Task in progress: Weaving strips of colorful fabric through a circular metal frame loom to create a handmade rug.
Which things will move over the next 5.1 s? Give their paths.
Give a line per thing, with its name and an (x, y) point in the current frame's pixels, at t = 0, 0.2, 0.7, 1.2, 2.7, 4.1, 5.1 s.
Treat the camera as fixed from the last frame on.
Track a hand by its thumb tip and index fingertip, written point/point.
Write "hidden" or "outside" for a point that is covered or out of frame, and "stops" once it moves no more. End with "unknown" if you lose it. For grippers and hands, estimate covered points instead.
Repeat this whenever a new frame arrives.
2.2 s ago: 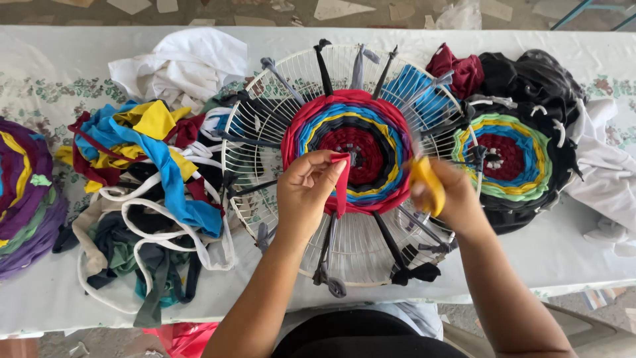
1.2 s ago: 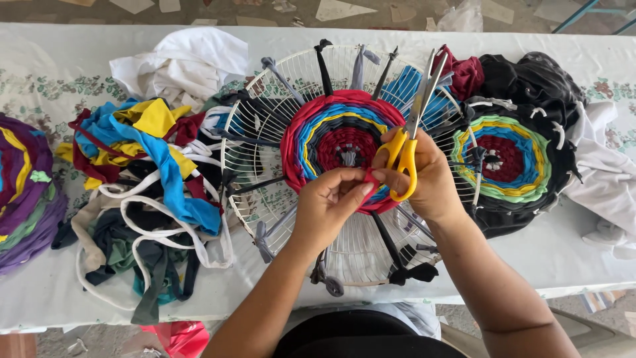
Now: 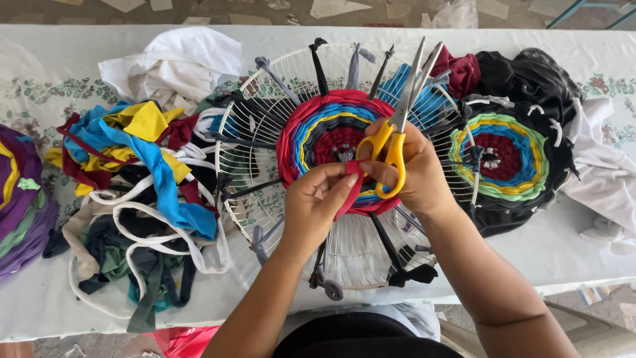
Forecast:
yellow-handled scissors: (396, 131) (377, 163) (383, 185) (405, 134) (403, 152) (378, 187) (372, 179)
red fabric strip: (352, 185) (343, 187) (343, 182) (351, 185) (361, 157) (351, 178) (347, 174)
left hand: (351, 181)/(355, 171) (338, 178)/(342, 169) (341, 173)/(343, 164) (354, 173)/(355, 162) (357, 162)/(352, 149) (350, 166)/(354, 157) (346, 156)/(347, 149)
right hand: (363, 169)/(369, 134) (365, 199)/(364, 161) (374, 220)/(379, 180) (370, 175)/(379, 137) (373, 163)/(385, 137) (366, 217)/(380, 173) (356, 207)/(376, 169)

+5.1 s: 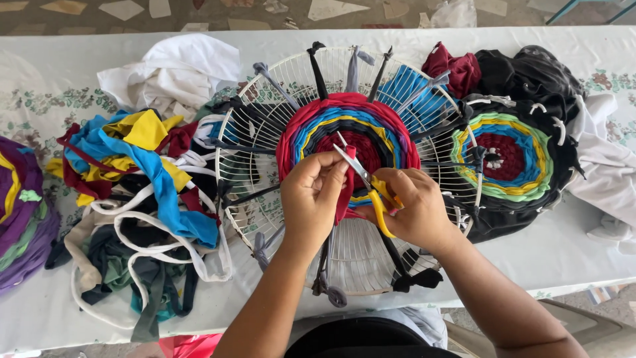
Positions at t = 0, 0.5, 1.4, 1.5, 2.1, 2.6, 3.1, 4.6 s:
yellow-handled scissors: (371, 187) (373, 186) (376, 186) (391, 163) (365, 189) stops
red fabric strip: (346, 183) (348, 184) (343, 192) (340, 191) (357, 176) (353, 193) (374, 185) (374, 179)
blue fabric strip: (162, 184) (162, 184) (162, 184) (162, 184) (162, 184) (162, 184) (162, 184) (141, 169)
left hand: (344, 165)/(346, 157) (348, 165)/(349, 159) (344, 174)/(348, 171) (337, 175)/(339, 172) (356, 185)/(350, 171) (355, 187)/(355, 175) (275, 193)/(273, 189) (213, 186)/(196, 197)
right hand: (356, 214)/(375, 177) (358, 216)/(378, 178) (368, 214)/(379, 178) (385, 198)/(394, 156) (364, 194)/(368, 171) (365, 177)/(366, 177) (412, 155)/(401, 160) (413, 141)/(402, 142)

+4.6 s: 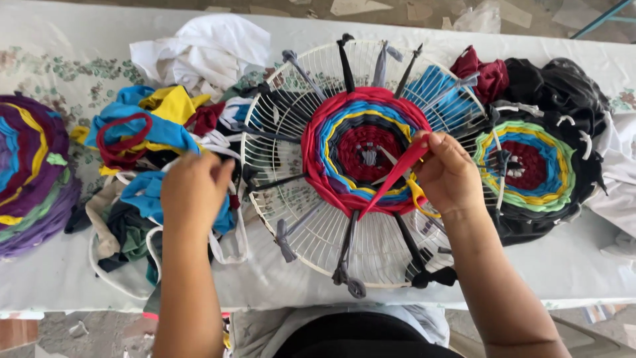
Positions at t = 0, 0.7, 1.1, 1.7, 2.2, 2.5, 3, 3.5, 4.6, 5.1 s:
red fabric strip: (396, 173) (391, 176) (405, 175) (401, 174) (392, 205) (409, 180) (382, 233) (401, 204) (398, 170) (398, 191)
long black fabric strip: hidden hidden (213, 153) (217, 100) (285, 178) (372, 157) (331, 190) (318, 150) (299, 185) (329, 171)
blue fabric strip: (167, 139) (192, 188) stops
yellow fabric strip: (173, 105) (154, 113) (158, 125) stops
left hand: (233, 166)/(215, 175) (155, 145)/(159, 130) (217, 150)/(211, 145) (225, 116)/(224, 86) (395, 191)/(419, 153) (338, 185)/(344, 156) (288, 102)/(307, 100) (201, 67)/(214, 63) (285, 184)/(283, 157) (314, 164)/(307, 156)
right hand: (439, 138)/(429, 139) (430, 142)/(418, 143) (448, 144)/(440, 149) (436, 142)/(423, 147) (387, 214)/(378, 204) (449, 154)/(441, 154) (386, 237)/(385, 230) (393, 183)/(395, 177) (407, 130)/(412, 125) (344, 193)/(336, 125)

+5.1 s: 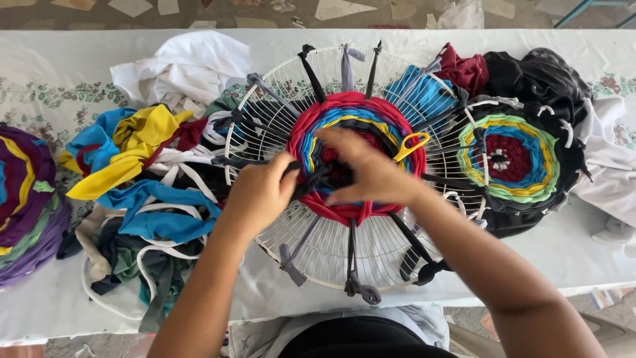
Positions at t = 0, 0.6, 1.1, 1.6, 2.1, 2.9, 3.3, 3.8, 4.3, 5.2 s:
long black fabric strip: (313, 179) (393, 106) (365, 174) (435, 155) (376, 144) (243, 120) (215, 167) (226, 169) stops
left hand: (297, 174)/(291, 166) (246, 166)/(249, 153) (360, 148)/(369, 119) (289, 193)/(284, 169) (353, 152)/(331, 106) (95, 65)/(100, 91) (367, 192)/(359, 143) (359, 187)/(361, 172) (381, 199)/(355, 165) (374, 199)/(372, 188)
right hand: (329, 199)/(315, 134) (547, 43)/(529, 53) (357, 169)/(340, 154) outside/(634, 87) (350, 130)/(344, 116) (396, 153)/(380, 148) (374, 173)/(367, 155) (380, 166)/(380, 162) (376, 181)/(375, 172) (388, 182)/(384, 172)

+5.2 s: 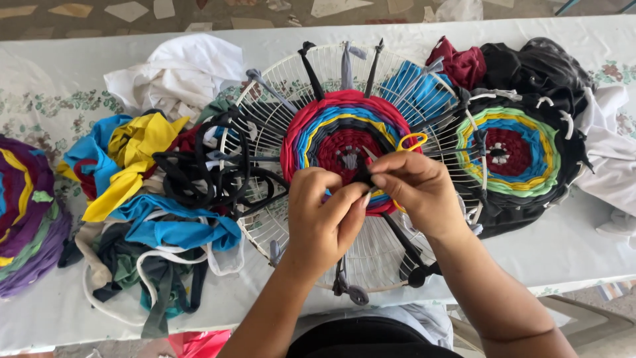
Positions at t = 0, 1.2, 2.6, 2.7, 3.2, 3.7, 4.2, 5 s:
yellow-handled scissors: (403, 147) (403, 147) (394, 173) (394, 173) (436, 141) (385, 150) (390, 148) (372, 192)
left hand: (364, 198)/(361, 187) (327, 245)/(311, 201) (352, 189)/(346, 170) (354, 185)/(345, 162) (355, 193)/(347, 164) (364, 197)/(352, 167) (364, 197)/(360, 189) (336, 178)/(338, 169)
right hand: (380, 180)/(376, 170) (369, 195)/(366, 186) (411, 201)/(410, 172) (415, 198)/(415, 175) (454, 163)/(449, 144) (373, 191)/(374, 153) (372, 186)/(379, 145) (375, 225)/(373, 186)

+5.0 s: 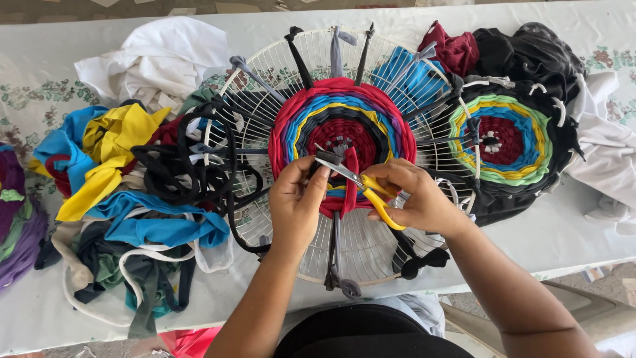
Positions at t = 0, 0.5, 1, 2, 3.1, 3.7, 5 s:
yellow-handled scissors: (364, 185) (364, 186) (369, 189) (366, 193) (274, 190) (364, 115) (364, 128)
left hand: (326, 171)/(328, 161) (319, 167)/(321, 158) (319, 172)/(321, 166) (320, 188)/(321, 187) (235, 212)/(236, 206) (297, 197)/(298, 187) (362, 214)/(357, 204)
right hand: (367, 218)/(364, 178) (368, 216)/(370, 181) (374, 219)/(376, 184) (381, 220)/(374, 189) (298, 192)/(282, 184) (382, 149)/(376, 100) (371, 211)/(372, 196)

